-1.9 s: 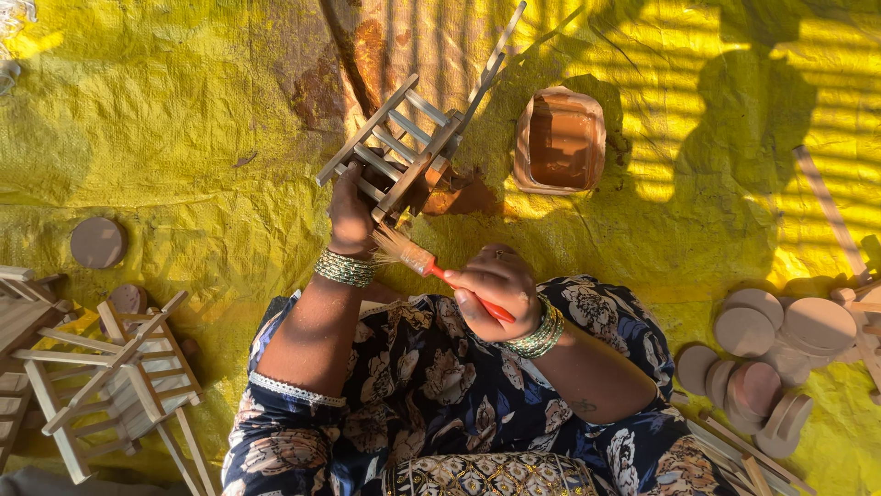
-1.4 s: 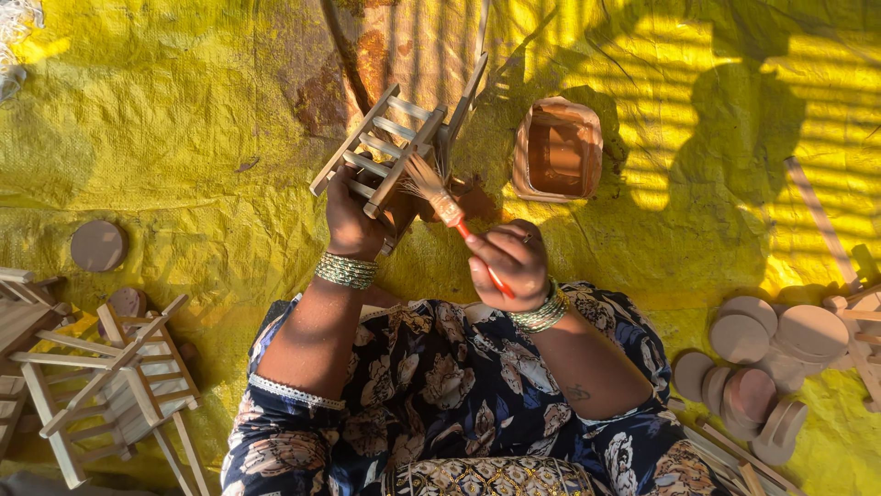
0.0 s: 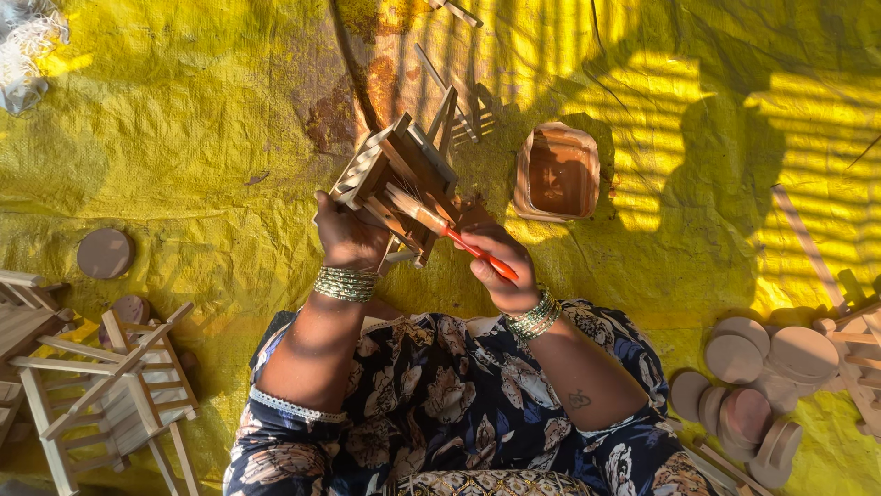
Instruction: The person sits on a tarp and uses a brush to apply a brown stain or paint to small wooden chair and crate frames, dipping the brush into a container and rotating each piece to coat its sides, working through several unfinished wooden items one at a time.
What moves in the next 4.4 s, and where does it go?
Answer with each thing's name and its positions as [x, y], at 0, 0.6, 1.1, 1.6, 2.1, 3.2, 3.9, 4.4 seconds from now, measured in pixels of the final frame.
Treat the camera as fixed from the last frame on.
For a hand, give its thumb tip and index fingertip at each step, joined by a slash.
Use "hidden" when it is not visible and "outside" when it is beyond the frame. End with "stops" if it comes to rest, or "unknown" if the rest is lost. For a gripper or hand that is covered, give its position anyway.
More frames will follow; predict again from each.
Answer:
small wooden toy cart frame: [396, 186] [390, 182] [390, 175] [384, 174] [381, 174] [378, 182] [364, 181] [380, 185]
orange-handled paintbrush: [450, 233] [449, 229] [450, 236] [463, 261] [451, 259] [425, 250] [437, 243] [447, 251]
left hand: [318, 189]/[355, 167] [328, 180]/[355, 161] [325, 180]/[386, 153] [324, 179]/[373, 152] [311, 181]/[367, 159] [310, 172]/[346, 157] [301, 169]/[329, 160] [326, 170]/[354, 167]
right hand: [470, 264]/[465, 237] [464, 254]/[462, 231] [463, 263]/[459, 239] [482, 269]/[473, 261] [467, 283]/[462, 267] [442, 282]/[426, 259] [446, 275]/[442, 258] [463, 277]/[454, 256]

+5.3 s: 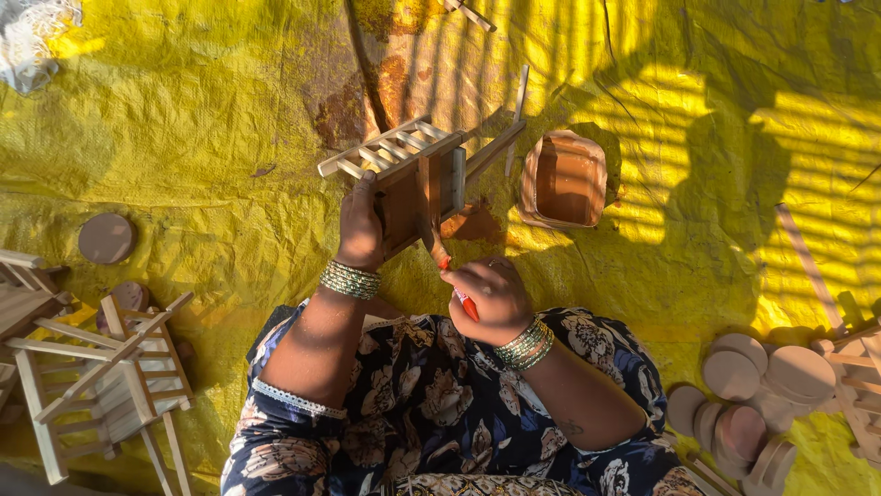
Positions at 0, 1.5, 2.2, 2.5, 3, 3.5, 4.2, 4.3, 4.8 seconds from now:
small wooden toy cart frame: [406, 183] [368, 159] [356, 158] [360, 154] [355, 153] [374, 166] [379, 172] [379, 172] [357, 173]
orange-handled paintbrush: [447, 270] [430, 233] [443, 234] [436, 234] [445, 234] [438, 244] [445, 242] stops
left hand: [367, 176]/[394, 184] [289, 180]/[316, 164] [278, 186]/[307, 169] [280, 185]/[310, 167] [278, 188]/[306, 167] [296, 190]/[323, 174] [303, 189]/[331, 178] [304, 188]/[331, 177] [282, 175]/[291, 189]
right hand: [461, 294]/[449, 276] [464, 256]/[450, 239] [458, 240]/[450, 231] [467, 249]/[453, 236] [471, 254]/[460, 240] [471, 264]/[455, 246] [468, 263]/[456, 245] [477, 258]/[466, 240] [458, 257]/[455, 244]

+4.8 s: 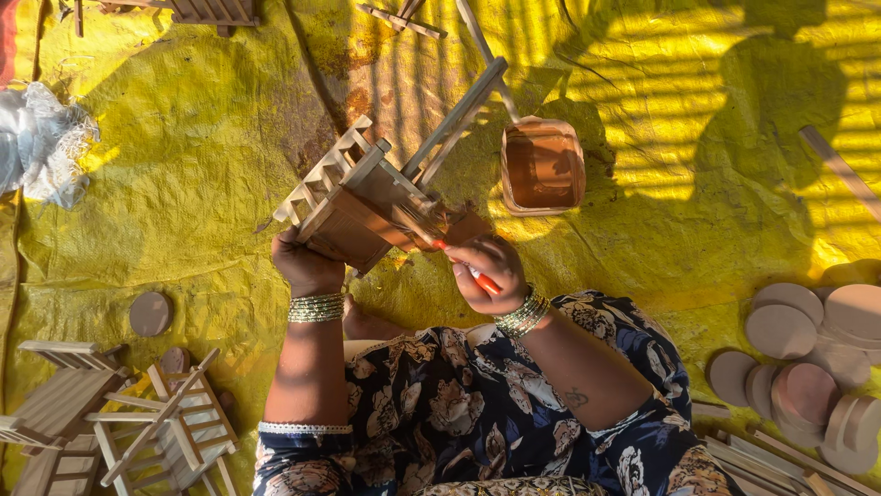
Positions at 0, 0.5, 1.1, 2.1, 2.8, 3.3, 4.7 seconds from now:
small wooden toy cart frame: [357, 204] [362, 217] [356, 212] [382, 216] [384, 219] [391, 213] [398, 207]
orange-handled paintbrush: [445, 248] [450, 255] [547, 186] [608, 180] [439, 227] [440, 229] [453, 239]
left hand: [290, 223]/[299, 234] [294, 220]/[303, 240] [291, 223]/[306, 203] [327, 205]/[346, 198] [324, 208]/[346, 201] [328, 199]/[346, 196] [338, 191]/[363, 180]
right hand: [461, 264]/[452, 252] [463, 273]/[450, 256] [554, 189]/[550, 179] [638, 164]/[614, 164] [454, 239]/[447, 221] [450, 239]/[444, 219] [459, 246]/[449, 231]

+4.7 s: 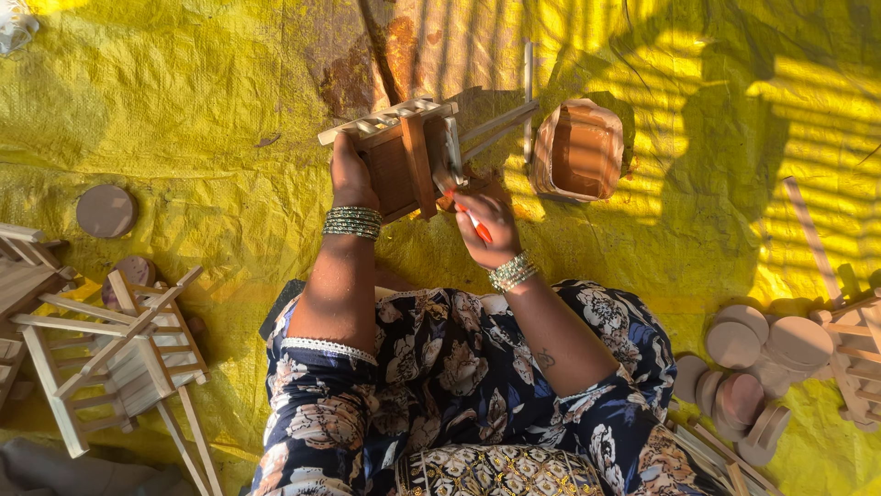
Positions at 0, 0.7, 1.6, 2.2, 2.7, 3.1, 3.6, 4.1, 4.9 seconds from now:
small wooden toy cart frame: [402, 158] [407, 156] [415, 155] [422, 154] [429, 154] stops
orange-handled paintbrush: [458, 204] [474, 205] [471, 170] [481, 180] [491, 176] [491, 180] [501, 181] [499, 194] [509, 199]
left hand: [343, 124]/[369, 119] [353, 121]/[380, 120] [366, 124]/[396, 125] [377, 126]/[408, 130] [386, 129]/[412, 136] [386, 128]/[413, 133] [399, 127]/[424, 131] [405, 134]/[433, 133] [399, 138]/[426, 135]
right hand: [462, 213]/[457, 196] [478, 235]/[471, 220] [471, 193]/[470, 174] [480, 201]/[478, 177] [488, 197]/[488, 177] [490, 207]/[492, 182] [498, 203]/[501, 179] [495, 213]/[498, 189] [507, 219]/[507, 200]

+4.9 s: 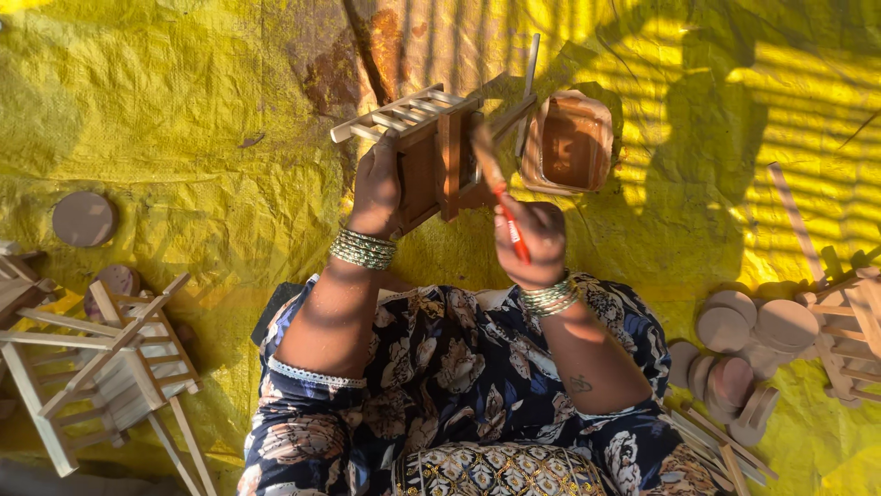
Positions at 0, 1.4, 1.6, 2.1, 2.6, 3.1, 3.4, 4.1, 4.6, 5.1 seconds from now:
small wooden toy cart frame: [424, 152] [427, 159] [429, 160] [424, 160] [412, 163] [403, 161] stops
orange-handled paintbrush: [500, 193] [506, 198] [507, 201] [498, 204] [496, 201] [486, 213] [474, 191] [489, 204] [483, 209] [482, 211]
left hand: [387, 135]/[414, 131] [394, 150]/[420, 151] [399, 150]/[423, 151] [391, 149]/[420, 147] [369, 141]/[393, 140] [354, 140]/[381, 140] [353, 138]/[379, 146] [349, 136]/[375, 132] [348, 134]/[375, 133] [339, 134]/[371, 135]
right hand: [498, 214]/[498, 195] [505, 215]/[508, 197] [505, 217]/[506, 197] [502, 221]/[501, 199] [498, 217]/[495, 197] [489, 229]/[486, 209] [474, 219]/[476, 194] [488, 222]/[488, 202] [492, 229]/[489, 210] [484, 229]/[480, 209]

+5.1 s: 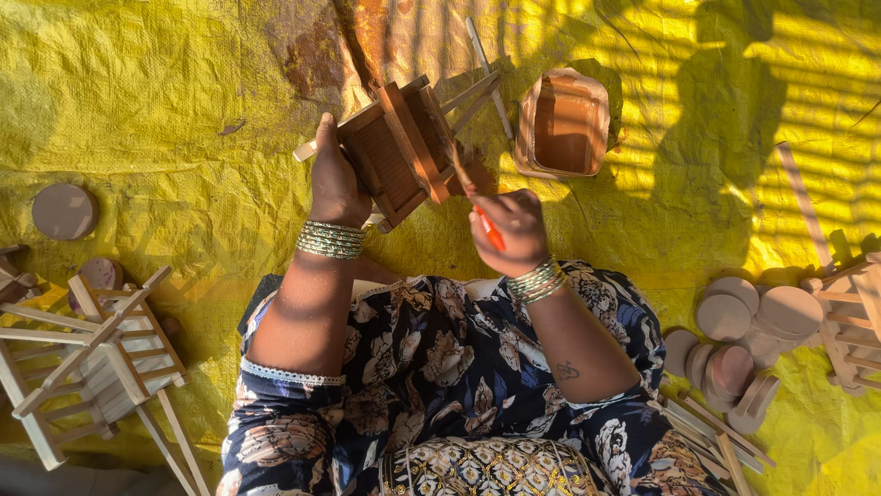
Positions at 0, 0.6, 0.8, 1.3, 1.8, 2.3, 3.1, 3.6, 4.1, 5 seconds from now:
small wooden toy cart frame: [390, 146] [387, 143] [385, 144] [367, 125] [372, 125] [375, 133] [376, 138] [365, 132] [358, 120] [380, 112]
orange-handled paintbrush: [475, 197] [500, 179] [469, 191] [489, 190] [525, 174] [459, 178] [462, 189] [465, 182] [473, 176] [491, 197]
left hand: [326, 118]/[361, 119] [322, 110]/[357, 109] [312, 110]/[358, 110] [299, 117]/[335, 98] [305, 118]/[340, 100] [311, 116]/[341, 109] [311, 114]/[335, 104] [294, 105]/[319, 93] [285, 117]/[307, 97] [294, 126]/[320, 98]
right hand: [477, 215]/[472, 195] [509, 191]/[505, 174] [473, 209]/[465, 188] [488, 202]/[489, 190] [537, 162]/[526, 154] [457, 206]/[456, 182] [472, 202]/[465, 185] [473, 198]/[466, 186] [480, 190]/[475, 177] [501, 205]/[492, 195]

